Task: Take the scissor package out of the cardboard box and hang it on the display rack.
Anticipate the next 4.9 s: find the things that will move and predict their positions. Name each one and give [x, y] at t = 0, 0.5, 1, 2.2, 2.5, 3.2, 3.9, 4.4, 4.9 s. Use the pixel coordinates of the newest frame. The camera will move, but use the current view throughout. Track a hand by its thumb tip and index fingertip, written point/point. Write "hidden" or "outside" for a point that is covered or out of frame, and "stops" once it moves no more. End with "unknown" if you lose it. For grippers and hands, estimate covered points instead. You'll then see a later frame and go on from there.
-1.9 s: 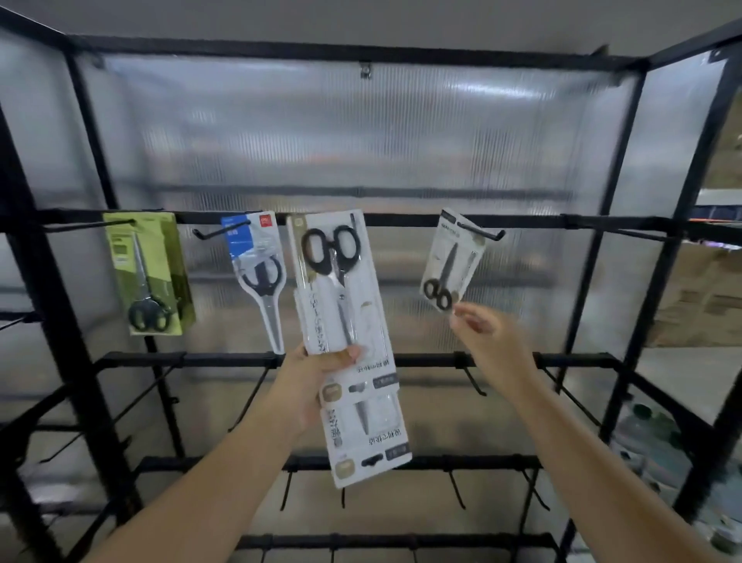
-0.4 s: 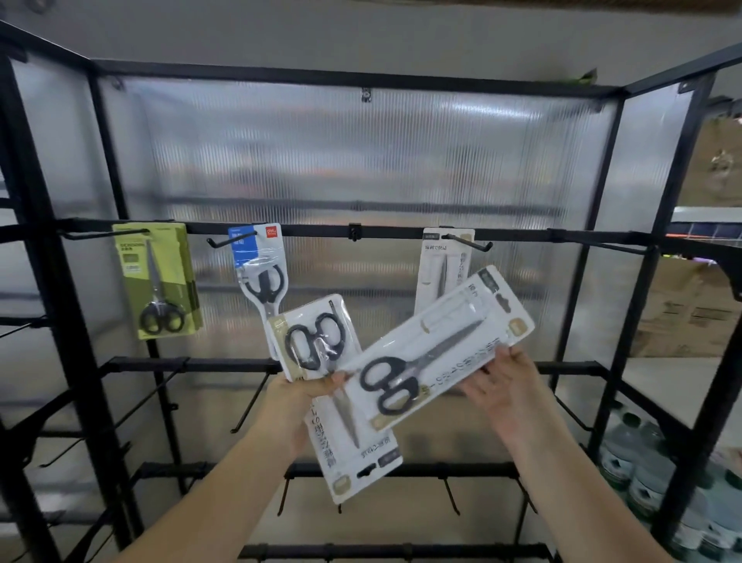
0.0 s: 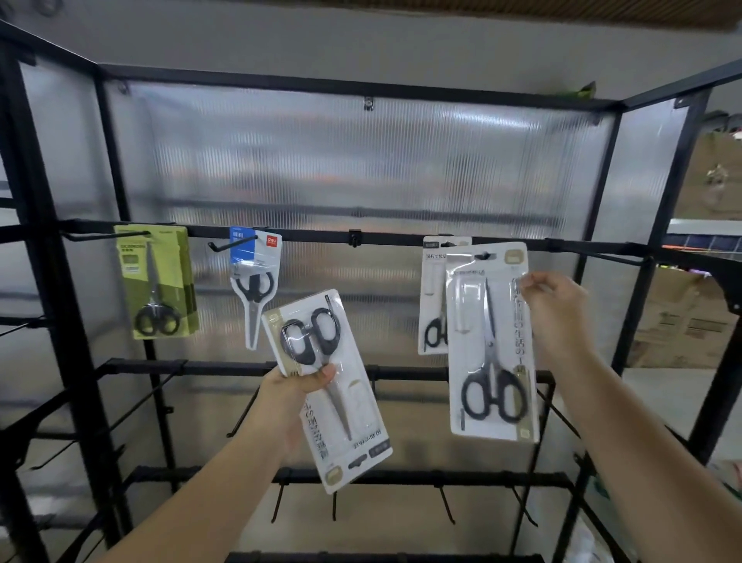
white-carded black scissors package: [492, 341] [489, 337] [453, 317] [434, 249] [434, 249] [434, 249] hidden hidden hidden
white-carded black scissors package: [328, 391] [329, 381] [326, 353] [429, 322] [436, 321] [474, 340] [436, 292] stops
left hand: [337, 373]/[336, 359] [338, 363]/[334, 350] [330, 332]/[324, 316] [368, 386]/[372, 356] [406, 398]/[404, 387] [434, 346]/[417, 355] [394, 398]/[388, 399] outside outside
right hand: [524, 276]/[514, 278] [515, 278]/[505, 269] [485, 269]/[472, 275] [499, 276]/[507, 270] [442, 295]/[515, 244] [483, 291]/[511, 248] [429, 369]/[433, 346] outside outside

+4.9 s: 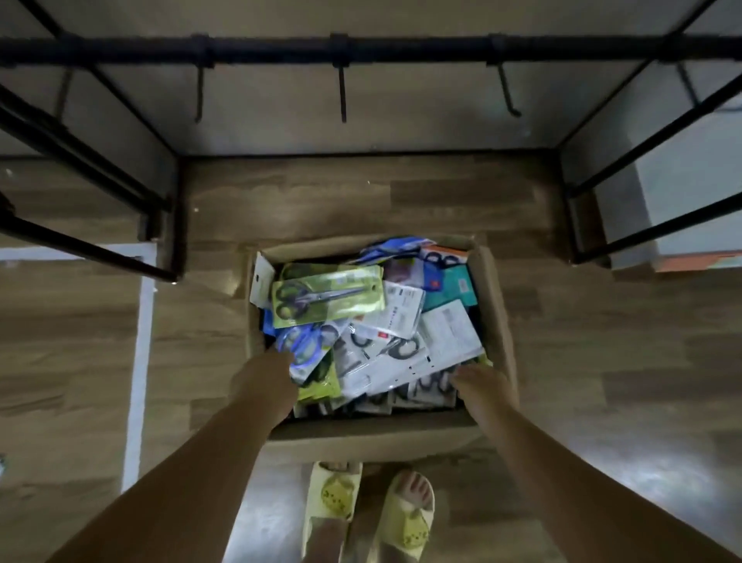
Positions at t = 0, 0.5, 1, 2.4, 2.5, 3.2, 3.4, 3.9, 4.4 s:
green scissors package: [328, 295] [341, 294] [343, 320] [212, 247] hidden hidden hidden hidden hidden
red scissors in blue-topped pouch: [414, 274] [414, 274] [411, 273] outside outside hidden hidden hidden hidden
black scissors in blue-white pouch: hidden [374, 332] [384, 348] [720, 477] outside hidden hidden hidden hidden
left hand: [284, 368]/[289, 352] [324, 309]/[316, 249] [337, 342]/[318, 296] [259, 353]/[239, 287] [243, 326]/[224, 199] unknown
right hand: [457, 381]/[446, 384] [391, 292]/[392, 293] [393, 288]/[405, 294] outside outside unknown

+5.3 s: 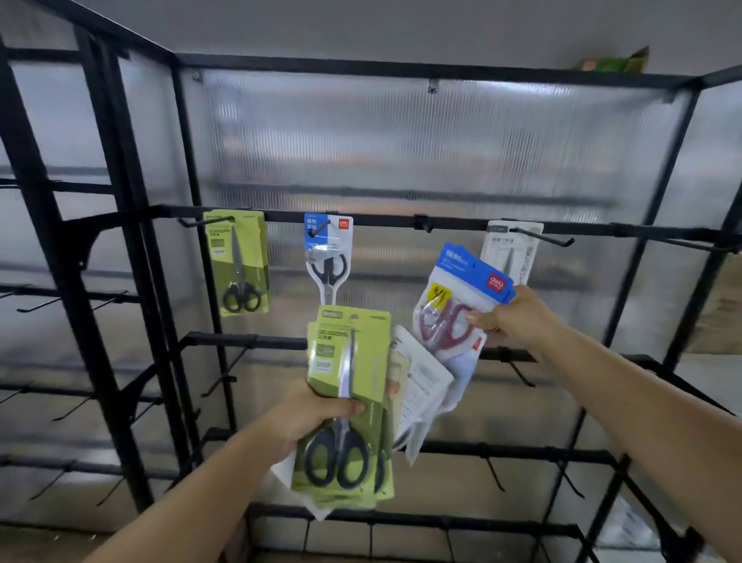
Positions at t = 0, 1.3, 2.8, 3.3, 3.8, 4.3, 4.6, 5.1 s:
green scissors package: [344, 400] [331, 359] [343, 378] [276, 383] [191, 368] [169, 342] [168, 341] [151, 330]
green scissors package: [384, 453] [380, 410] [316, 365] [242, 371] [157, 362] [132, 341] [133, 341] [116, 332]
red scissors in blue-topped pouch: [454, 319] [468, 320] [390, 352] [316, 356] [311, 329] [307, 294] [313, 290] [308, 294]
red scissors in blue-topped pouch: hidden [430, 357] hidden hidden [221, 359] [208, 333] [211, 332] [201, 321]
black scissors in blue-white pouch: [420, 383] [370, 311] [429, 424] [351, 421] [267, 404] [253, 373] [252, 370] [240, 360]
beige package of purple scissors: [398, 381] [363, 323] hidden hidden hidden hidden hidden hidden
black scissors in blue-white pouch: hidden [341, 482] [401, 542] [319, 544] [219, 522] [221, 484] [230, 476] [221, 460]
left hand: [361, 414]/[363, 391] [351, 360]/[343, 350] [371, 378]/[392, 376] [299, 376]/[322, 383] [219, 367]/[234, 366] [198, 341]/[217, 342] [202, 342]/[214, 343] [187, 331]/[203, 336]
right hand: [466, 322]/[468, 311] [474, 289]/[480, 282] [411, 297]/[405, 294] [349, 302]/[340, 304] [342, 272]/[335, 277] [325, 235]/[324, 247] [334, 235]/[328, 248] [324, 241]/[324, 251]

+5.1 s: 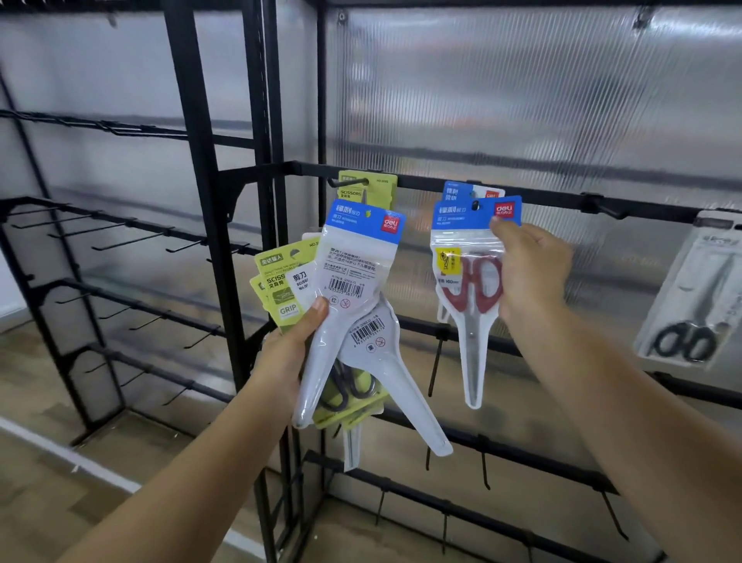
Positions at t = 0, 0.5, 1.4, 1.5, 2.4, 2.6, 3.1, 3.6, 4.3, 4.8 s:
green scissors package: [292, 296] [286, 286] [316, 302] [329, 301] [349, 296] [351, 294] [321, 282] [346, 313] [372, 330] [377, 343]
green scissors package: [262, 293] [258, 290] [284, 292] [299, 289] [314, 269] [319, 268] [285, 266] [293, 273] [310, 286] [329, 294]
red scissors in blue-topped pouch: [474, 284] [472, 250] [463, 208] stops
red scissors in blue-topped pouch: [348, 296] [343, 284] [460, 305] [423, 303] [449, 312] [468, 293] [478, 241] stops
black scissors in blue-white pouch: [374, 342] [372, 334] [374, 338] [390, 338] [399, 322] [408, 326] [385, 320] [406, 308] [406, 312] [430, 340]
black scissors in blue-white pouch: [351, 447] [352, 442] [340, 449] [365, 452] [367, 440] [367, 437] [358, 434] [400, 452] [392, 468] [390, 471]
left hand: [329, 303]/[336, 308] [325, 294]/[331, 300] [348, 307]/[345, 307] [364, 305]/[363, 305] [381, 291]/[378, 289] [383, 289]/[380, 287] [355, 282]/[354, 282] [345, 271]/[363, 288] [366, 294]/[374, 307] [380, 308]/[390, 314]
right hand: [490, 219]/[492, 232] [489, 227]/[500, 224] [457, 229]/[452, 218] [388, 269]/[377, 247] [464, 236]/[484, 191] [478, 225]/[500, 185] [477, 237]/[490, 191] [404, 269]/[423, 270] [394, 301]/[381, 258] [397, 316]/[399, 256]

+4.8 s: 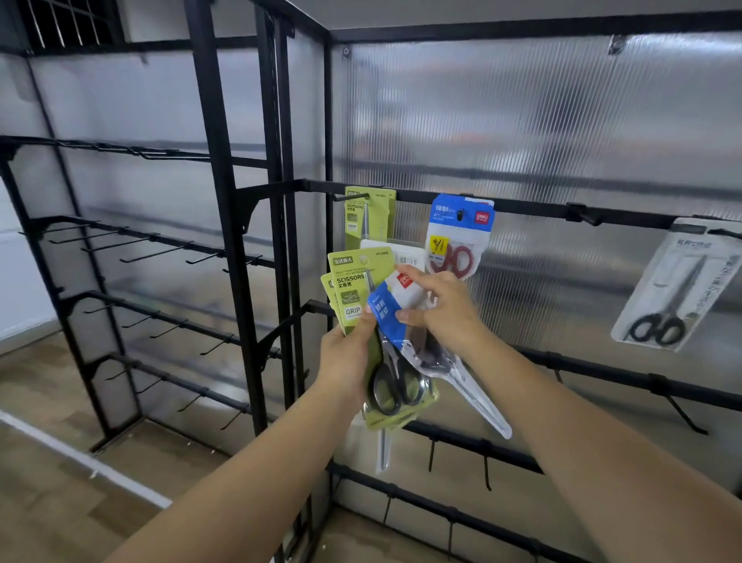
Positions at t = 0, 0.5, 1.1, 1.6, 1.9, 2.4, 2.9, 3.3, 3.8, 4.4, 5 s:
green scissors package: [373, 337] [379, 317] [352, 312] [327, 308] [339, 318] [375, 322] [397, 294] [331, 248] [333, 244] [307, 200] [307, 200]
green scissors package: [330, 294] [330, 281] [302, 279] [278, 273] [290, 283] [339, 308] [332, 340] [282, 310] [281, 305] [339, 296] [379, 273]
black scissors in blue-white pouch: [423, 337] [447, 297] [450, 282] [450, 272] [455, 258] stops
beige package of purple scissors: hidden hidden hidden hidden hidden hidden [345, 299] [282, 258] [267, 258] [243, 283] [259, 291]
white package with orange label: [400, 255] [398, 243] [384, 253] [364, 243] [374, 248] [350, 256] [330, 263] [273, 232] [264, 228] [252, 217] [266, 216]
black scissors in blue-white pouch: [384, 450] [381, 428] [366, 431] [346, 434] [360, 448] [385, 466] [346, 447] [267, 397] [229, 375] [253, 374] [244, 377]
left hand: [376, 306]/[385, 311] [376, 285]/[382, 293] [346, 279]/[356, 290] [318, 276]/[338, 287] [328, 286]/[350, 296] [346, 299]/[373, 305] [310, 304]/[321, 308] [248, 270]/[255, 277] [236, 265]/[245, 267] [257, 270]/[274, 264] [257, 276]/[257, 263]
right hand: [392, 313]/[394, 260] [446, 239]/[449, 207] [455, 225]/[470, 193] [464, 239]/[476, 204] [373, 282]/[378, 292] [401, 326]/[413, 292] [413, 300]/[429, 265] [353, 252]/[361, 212] [350, 247]/[366, 213] [285, 302]/[297, 280] [323, 278]/[355, 240]

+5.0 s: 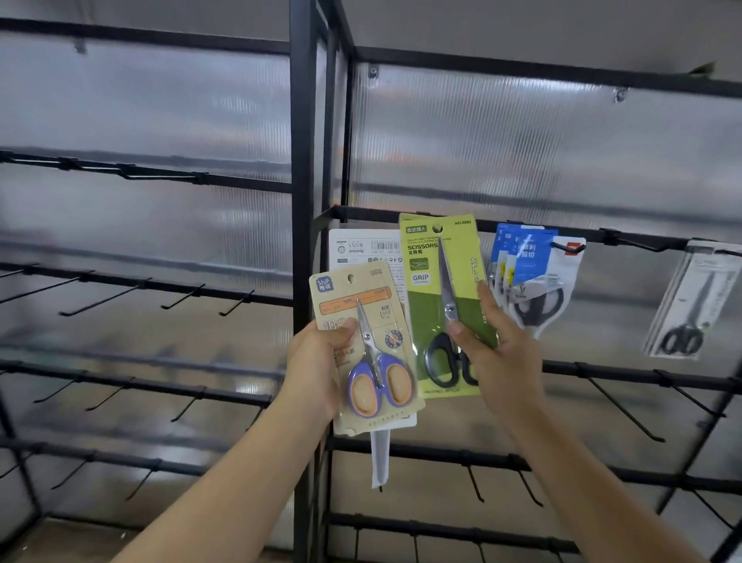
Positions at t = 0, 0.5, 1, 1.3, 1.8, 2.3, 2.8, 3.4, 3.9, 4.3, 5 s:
green scissors package: [446, 305] [460, 309] [426, 271] stops
beige package of purple scissors: [366, 346] [339, 358] [358, 347] [382, 335] [508, 353] [735, 423] outside outside outside outside outside
white package with orange label: [366, 255] [344, 265] [357, 255] [381, 250] [409, 363] [542, 414] outside outside outside outside outside
black scissors in blue-white pouch: [380, 460] [349, 473] [379, 464] [396, 459] [425, 484] [571, 552] outside outside outside outside outside
left hand: [358, 328]/[360, 312] [329, 337]/[334, 323] [346, 325]/[350, 310] [374, 315]/[378, 303] [395, 366]/[400, 340] [524, 416]/[534, 391] outside outside outside outside outside
right hand: [449, 324]/[476, 279] [466, 317]/[491, 273] [409, 317]/[421, 311] [400, 362]/[407, 336] [513, 392]/[521, 376] [730, 457]/outside outside outside outside outside outside

